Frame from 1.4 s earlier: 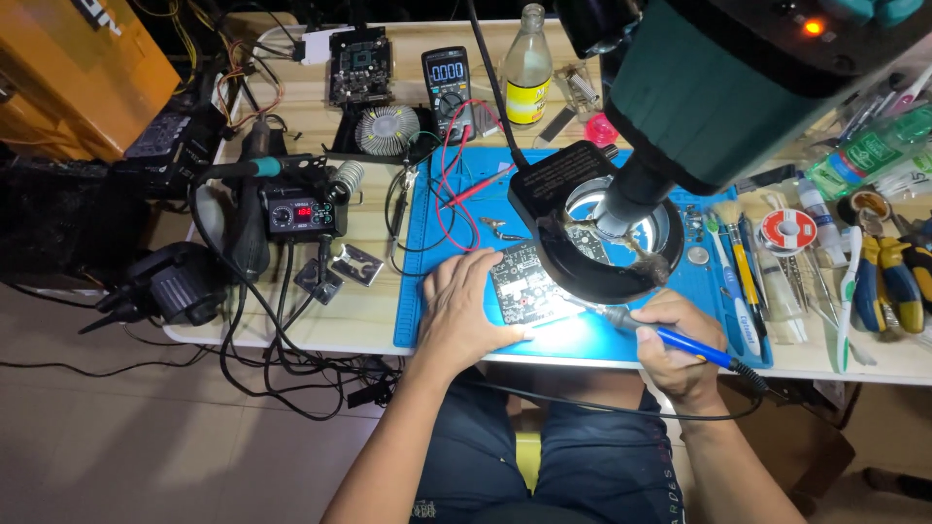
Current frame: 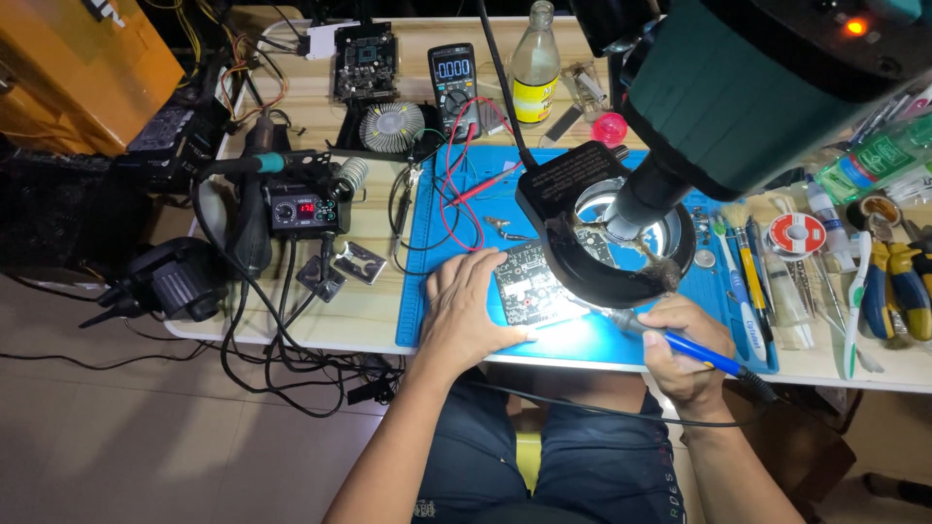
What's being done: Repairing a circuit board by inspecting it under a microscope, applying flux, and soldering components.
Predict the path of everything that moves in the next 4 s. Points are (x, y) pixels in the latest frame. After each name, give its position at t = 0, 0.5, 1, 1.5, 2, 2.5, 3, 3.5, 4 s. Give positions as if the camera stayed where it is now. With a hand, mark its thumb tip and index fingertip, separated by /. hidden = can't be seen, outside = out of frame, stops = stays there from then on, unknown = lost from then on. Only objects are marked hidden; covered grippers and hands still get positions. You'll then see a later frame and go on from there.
blue-handled soldering iron: (676, 342) (672, 344) (672, 344) (674, 343) (673, 343) (674, 345) (692, 341) (717, 325) (564, 469)
left hand: (531, 337)/(505, 258) (529, 338)/(505, 259) (530, 338)/(504, 259) (530, 338)/(505, 259) (529, 338)/(505, 258) (529, 338)/(506, 258) (528, 338)/(505, 257) (539, 350)/(512, 289) outside/(531, 454)
right hand: (647, 323)/(640, 322) (642, 326)/(637, 325) (643, 327)/(637, 326) (645, 324)/(640, 323) (642, 325)/(637, 324) (642, 325)/(637, 324) (663, 317)/(659, 310) (698, 299)/(706, 272) (570, 445)/(572, 399)

